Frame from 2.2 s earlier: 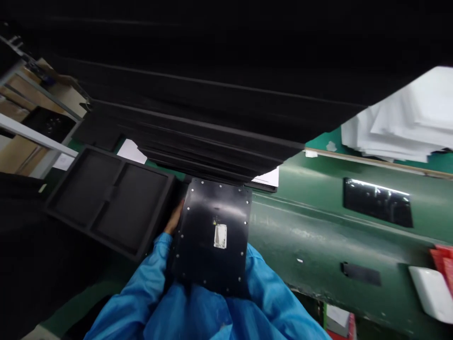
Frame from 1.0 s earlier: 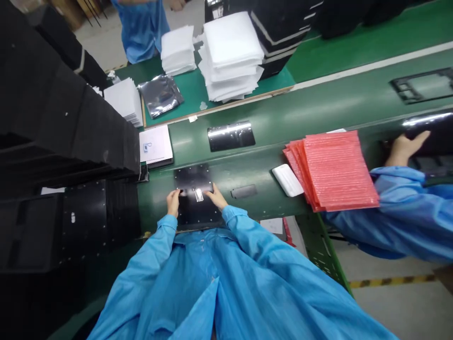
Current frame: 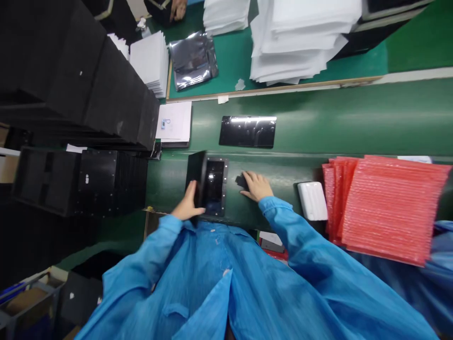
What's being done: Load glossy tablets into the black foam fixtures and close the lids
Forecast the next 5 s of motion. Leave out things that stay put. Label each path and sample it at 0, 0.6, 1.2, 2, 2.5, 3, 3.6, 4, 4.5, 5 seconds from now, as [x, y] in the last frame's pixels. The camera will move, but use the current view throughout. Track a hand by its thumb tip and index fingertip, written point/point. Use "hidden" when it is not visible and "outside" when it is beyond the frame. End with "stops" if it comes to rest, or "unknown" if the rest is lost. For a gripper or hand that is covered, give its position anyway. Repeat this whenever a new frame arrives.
black hinged foam fixture: [209, 187] [195, 184] stops
glossy black tablet: [214, 186] [209, 183] [74, 190] [60, 176] [61, 181] stops
glossy black tablet: [248, 131] [248, 131] [229, 134] [219, 165] [213, 183] [212, 185] [212, 185] [212, 185] [211, 186] [199, 188]
small flat dark strip: [243, 182] [257, 182] stops
left hand: [201, 207]/[194, 182] [201, 195]/[189, 181] [79, 212]/[87, 213] [57, 184]/[54, 180] [157, 222]/[162, 220] [194, 203]/[191, 185] [202, 161]/[197, 152] [204, 165]/[200, 155] [207, 214]/[213, 210] [166, 185]/[161, 176]
right hand: [240, 189]/[240, 176] [215, 186]/[223, 180] [234, 134]/[227, 147] unknown

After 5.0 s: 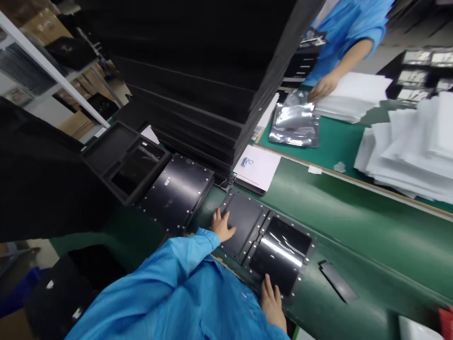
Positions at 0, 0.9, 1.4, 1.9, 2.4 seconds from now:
black hinged foam fixture: [259, 240] [283, 251] [283, 251] hidden hidden
black hinged foam fixture: [177, 194] [177, 194] [187, 199] [286, 255] [296, 253]
small flat dark strip: [338, 281] [338, 281] [338, 281] [338, 281] [328, 272]
left hand: [231, 224]/[224, 208] [263, 298]/[260, 279] [179, 204]/[168, 193] [266, 232]/[261, 236] [312, 304]/[302, 262]

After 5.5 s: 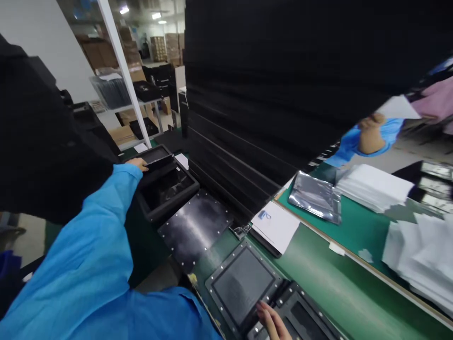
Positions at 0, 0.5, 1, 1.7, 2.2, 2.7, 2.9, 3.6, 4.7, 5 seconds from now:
black hinged foam fixture: [273, 302] [273, 302] [261, 304] [267, 312] stops
left hand: [148, 165]/[146, 166] [165, 177]/[167, 171] outside/[256, 318] outside/[250, 336] outside/[249, 337] outside/[230, 336] outside/[223, 336] outside/[255, 325] outside/[258, 319] outside/[258, 311]

